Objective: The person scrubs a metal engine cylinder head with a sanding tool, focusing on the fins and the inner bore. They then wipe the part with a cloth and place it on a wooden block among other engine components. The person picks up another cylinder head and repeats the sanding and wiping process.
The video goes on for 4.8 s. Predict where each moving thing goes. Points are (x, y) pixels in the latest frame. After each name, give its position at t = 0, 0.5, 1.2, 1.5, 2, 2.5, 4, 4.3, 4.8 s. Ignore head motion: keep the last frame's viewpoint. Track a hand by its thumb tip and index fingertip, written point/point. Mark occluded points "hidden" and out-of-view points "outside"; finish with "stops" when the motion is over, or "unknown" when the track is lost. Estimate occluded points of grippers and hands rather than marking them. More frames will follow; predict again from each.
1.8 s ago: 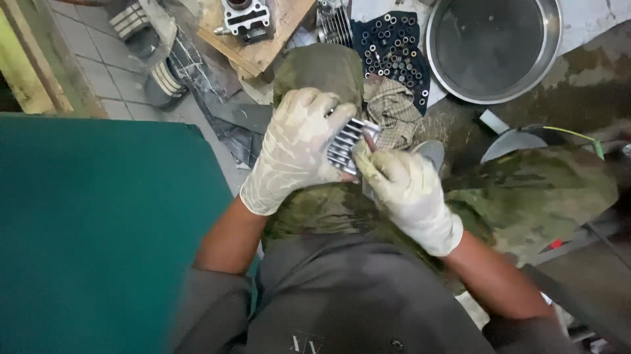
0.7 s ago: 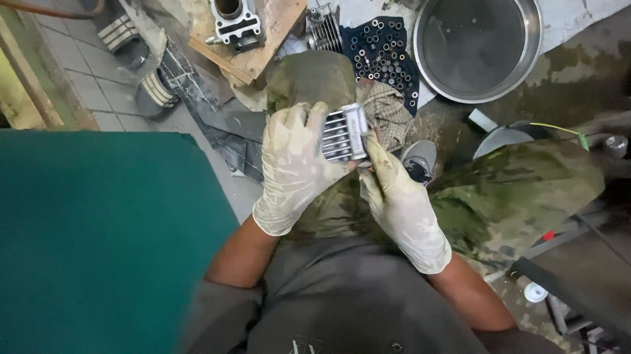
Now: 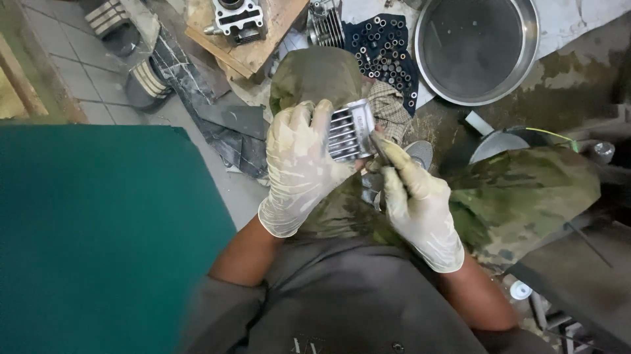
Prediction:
silver finned engine cylinder: (345, 133) (343, 131) (348, 135) (351, 142) (351, 142) (351, 142) (351, 142) (351, 147) (349, 135)
folded piece of sandpaper: (381, 148) (385, 146) (367, 136) (357, 143) (372, 150) (367, 146) (359, 148) (384, 145) (371, 143)
left hand: (356, 164)/(331, 108) (364, 159)/(328, 105) (367, 162)/(363, 114) (350, 150)/(354, 124) (365, 136)/(354, 129) (371, 142)/(353, 135) (366, 155)/(341, 151) (381, 195)/(373, 110) (349, 171)/(351, 80)
right hand: (382, 168)/(378, 141) (387, 161)/(379, 137) (381, 148)/(370, 128) (373, 151)/(357, 137) (359, 166)/(354, 142) (383, 151)/(372, 142) (354, 174)/(349, 150) (377, 158)/(377, 143) (363, 174)/(359, 148)

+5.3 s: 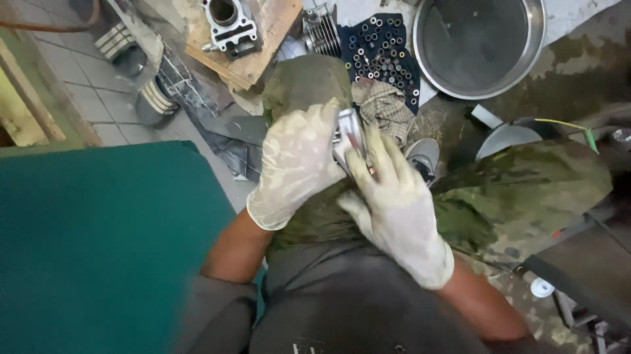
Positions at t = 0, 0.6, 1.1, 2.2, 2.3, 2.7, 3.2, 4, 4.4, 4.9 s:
folded piece of sandpaper: (359, 148) (363, 119) (365, 137) (364, 134) (362, 141) (366, 126) (370, 119) (364, 146) (359, 144) (355, 130)
left hand: (358, 140)/(334, 112) (350, 167)/(337, 94) (353, 164)/(323, 101) (356, 163)/(328, 103) (353, 160)/(333, 105) (350, 153)/(336, 104) (342, 138)/(338, 101) (360, 152)/(334, 104) (353, 154)/(330, 107) (361, 161)/(324, 101)
right hand: (339, 200)/(347, 146) (330, 176)/(351, 115) (344, 188)/(355, 135) (343, 180)/(355, 130) (343, 189)/(359, 139) (343, 169)/(362, 122) (349, 163)/(364, 117) (346, 189)/(359, 145) (342, 184)/(356, 139) (338, 169)/(352, 127)

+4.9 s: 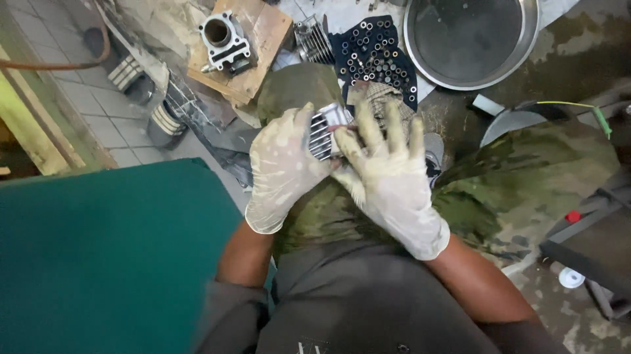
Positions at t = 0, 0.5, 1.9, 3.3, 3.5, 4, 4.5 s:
silver finned engine cylinder: (325, 133) (326, 142) (318, 150) (318, 145) (321, 144) (314, 146) (299, 145)
folded piece of sandpaper: (342, 130) (348, 153) (351, 162) (352, 152) (346, 125) (352, 150) (326, 142)
left hand: (349, 159)/(309, 106) (340, 172)/(318, 115) (326, 189)/(313, 121) (334, 166)/(307, 114) (340, 168)/(307, 111) (335, 177)/(303, 120) (315, 180)/(280, 121)
right hand: (330, 169)/(338, 127) (346, 182)/(343, 158) (336, 192)/(334, 169) (375, 196)/(340, 146) (362, 168)/(332, 123) (355, 201)/(338, 150) (320, 186)/(315, 141)

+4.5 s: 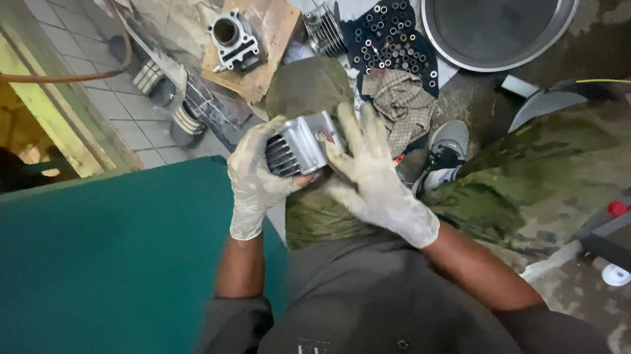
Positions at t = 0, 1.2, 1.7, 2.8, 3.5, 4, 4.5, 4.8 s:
silver finned engine cylinder: (301, 147) (326, 179) (308, 182) (319, 167) (319, 176) (321, 176) (293, 151) (301, 162)
folded piece of sandpaper: (329, 142) (335, 162) (349, 157) (365, 176) (374, 170) (367, 154) (397, 144) (374, 143)
left hand: (318, 180)/(282, 122) (337, 208)/(307, 165) (302, 215)/(292, 160) (336, 204)/(296, 151) (326, 195)/(279, 162) (328, 198)/(287, 165) (289, 165)/(258, 144) (260, 166)/(263, 149)
right hand: (325, 186)/(317, 141) (343, 202)/(320, 173) (345, 174)/(332, 163) (369, 193)/(357, 184) (381, 192)/(358, 175) (359, 184)/(353, 152) (399, 166)/(393, 151) (378, 164)/(373, 148)

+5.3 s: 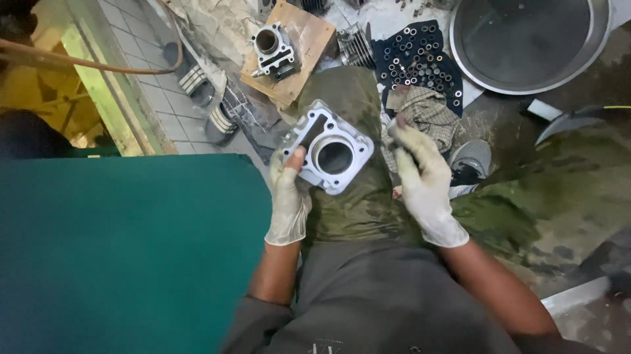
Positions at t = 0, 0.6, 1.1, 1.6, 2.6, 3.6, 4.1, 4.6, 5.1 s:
silver finned engine cylinder: (325, 149) (333, 138) (325, 143) (346, 154) (338, 150) (333, 144) (339, 143) (338, 143) (340, 148)
folded piece of sandpaper: (398, 126) (379, 146) (378, 142) (386, 139) (380, 150) (363, 124) (357, 106) (369, 128) (374, 151)
left hand: (300, 144)/(296, 146) (322, 135)/(270, 115) (326, 144)/(289, 128) (350, 170)/(281, 122) (371, 181)/(325, 121) (362, 175)/(325, 120) (369, 171)/(332, 117) (368, 172)/(330, 120) (373, 179)/(332, 123)
right hand: (399, 150)/(393, 129) (378, 160)/(369, 149) (383, 152)/(374, 145) (378, 177)/(379, 142) (382, 179)/(371, 152) (362, 164)/(353, 123) (357, 143)/(350, 104) (365, 167)/(357, 127) (373, 186)/(368, 149)

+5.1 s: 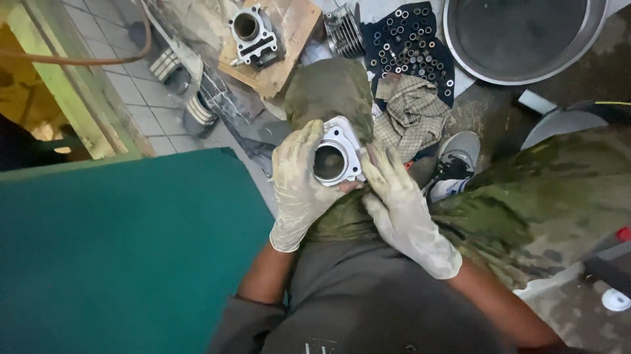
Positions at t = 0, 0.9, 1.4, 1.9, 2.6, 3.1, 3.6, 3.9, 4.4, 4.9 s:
silver finned engine cylinder: (329, 154) (331, 158) (317, 179) (361, 208) (398, 210) (447, 251) (434, 223) (448, 246) (437, 202) (373, 170)
folded piece of sandpaper: (366, 157) (378, 154) (363, 154) (418, 164) (430, 149) (500, 149) (460, 126) (432, 141) (431, 149) (430, 160)
left hand: (365, 187)/(320, 127) (312, 148)/(282, 115) (295, 185)/(282, 157) (331, 229)/(309, 175) (404, 273)/(349, 189) (404, 311)/(365, 247) (417, 300)/(394, 201) (425, 302)/(390, 221) (427, 268)/(405, 177) (318, 162)/(346, 145)
right hand: (366, 194)/(360, 156) (356, 181)/(373, 140) (349, 182)/(352, 144) (402, 197)/(405, 153) (445, 165)/(426, 131) (475, 140)/(457, 117) (461, 141)/(449, 133) (481, 129)/(464, 123) (466, 140)/(446, 140) (429, 182)/(427, 158)

